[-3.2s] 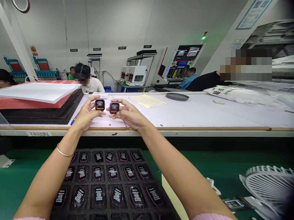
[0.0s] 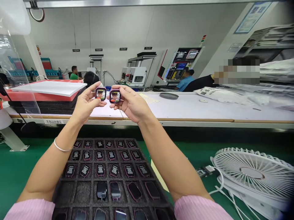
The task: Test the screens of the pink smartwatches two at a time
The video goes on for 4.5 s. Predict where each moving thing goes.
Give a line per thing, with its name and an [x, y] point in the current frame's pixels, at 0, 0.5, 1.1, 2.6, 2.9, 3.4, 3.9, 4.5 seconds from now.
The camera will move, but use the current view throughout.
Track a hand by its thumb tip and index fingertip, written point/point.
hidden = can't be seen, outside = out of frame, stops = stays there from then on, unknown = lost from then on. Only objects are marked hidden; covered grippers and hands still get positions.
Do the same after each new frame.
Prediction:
pink smartwatch: [101, 94] [102, 103] [103, 141] stops
pink smartwatch: [115, 97] [119, 104] [113, 142] stops
left hand: [103, 101]/[101, 83] [105, 111]/[103, 93] [107, 146]/[104, 135] [106, 145]/[106, 138] [108, 146]/[106, 139] [108, 146]/[106, 139] [108, 146]/[106, 140] [106, 146]/[104, 138]
right hand: [118, 87]/[113, 88] [123, 97]/[117, 98] [114, 146]/[111, 137] [114, 147]/[112, 139] [114, 147]/[111, 139] [113, 147]/[111, 139] [113, 146]/[111, 140] [114, 148]/[112, 139]

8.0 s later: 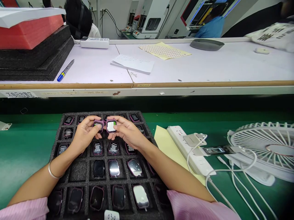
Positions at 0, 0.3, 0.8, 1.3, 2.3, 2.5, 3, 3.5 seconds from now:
right hand: [112, 127]/[107, 119] [112, 125]/[108, 119] [112, 125]/[108, 120] [110, 130]/[109, 118] [113, 124]/[109, 118] [114, 120]/[110, 118] [113, 123]/[110, 117] [110, 130]/[109, 116]

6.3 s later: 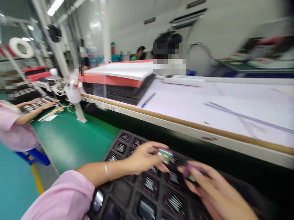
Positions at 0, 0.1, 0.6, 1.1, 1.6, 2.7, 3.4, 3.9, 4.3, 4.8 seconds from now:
pink smartwatch: [164, 156] [161, 151] [159, 154] [158, 152] [159, 152] [160, 152] [156, 154] [138, 157] [106, 173] [104, 157]
pink smartwatch: [193, 174] [193, 166] [203, 169] [205, 168] [206, 168] [208, 169] [205, 169] [178, 173] [125, 186] [130, 173]
left hand: [171, 161]/[166, 148] [171, 163]/[166, 144] [171, 156]/[166, 148] [170, 164]/[167, 145] [170, 161]/[167, 144] [170, 164]/[167, 144] [172, 162]/[165, 150] [142, 168]/[144, 153] [104, 176]/[112, 167] [95, 179]/[98, 162]
right hand: [185, 167]/[181, 164] [183, 166]/[182, 160] [186, 166]/[185, 158] [189, 175]/[187, 158] [188, 173]/[187, 158] [190, 173]/[190, 158] [198, 171]/[187, 157] [163, 180]/[163, 161] [118, 197]/[120, 177] outside

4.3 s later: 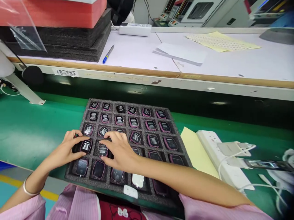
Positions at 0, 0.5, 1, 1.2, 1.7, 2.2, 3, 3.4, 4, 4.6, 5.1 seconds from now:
pink smartwatch: [86, 146] [80, 133] stops
pink smartwatch: [103, 150] [99, 138] stops
black foam compartment tray: [128, 140] [127, 140] [121, 129] stops
dark-cased smartwatch: [120, 151] [120, 151] [120, 151] [113, 139] [117, 134] [119, 105] [115, 111] [116, 112] stops
pink smartwatch: [136, 152] [136, 152] [136, 152] [127, 142] [134, 138] [134, 105] [133, 112] [134, 113] stops
left hand: [84, 150]/[89, 139] [76, 157]/[75, 141] [85, 139]/[83, 127] [114, 140]/[110, 139] [120, 136]/[119, 134] [131, 107]/[125, 99] [122, 113]/[120, 104] [123, 114]/[122, 105] [124, 115]/[123, 107] stops
right hand: [101, 158]/[98, 143] [190, 161]/[185, 154] [171, 145]/[169, 140] [135, 143]/[135, 141] [130, 139]/[134, 140] [137, 107]/[130, 99] [137, 115]/[130, 106] [139, 116]/[130, 106] stops

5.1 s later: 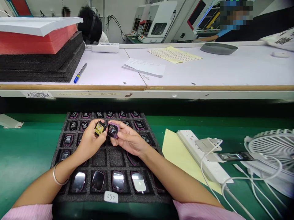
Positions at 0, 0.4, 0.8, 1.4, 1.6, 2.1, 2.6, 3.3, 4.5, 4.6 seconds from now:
dark-cased smartwatch: [100, 128] [100, 128] [100, 128] [100, 128] [99, 126] [103, 126] [105, 128] [104, 128] stops
pink smartwatch: [113, 131] [113, 131] [113, 131] [112, 131] [113, 128] [116, 125] [116, 127] stops
left hand: [106, 131]/[104, 122] [106, 130]/[104, 122] [107, 131]/[104, 122] [107, 131]/[105, 122] [108, 128]/[103, 120] [104, 124]/[103, 117] [107, 130]/[105, 122] stops
right hand: [117, 134]/[109, 123] [117, 134]/[109, 123] [117, 135]/[109, 123] [117, 135]/[109, 124] [117, 129]/[110, 120] [118, 126]/[113, 118] [115, 130]/[113, 122] stops

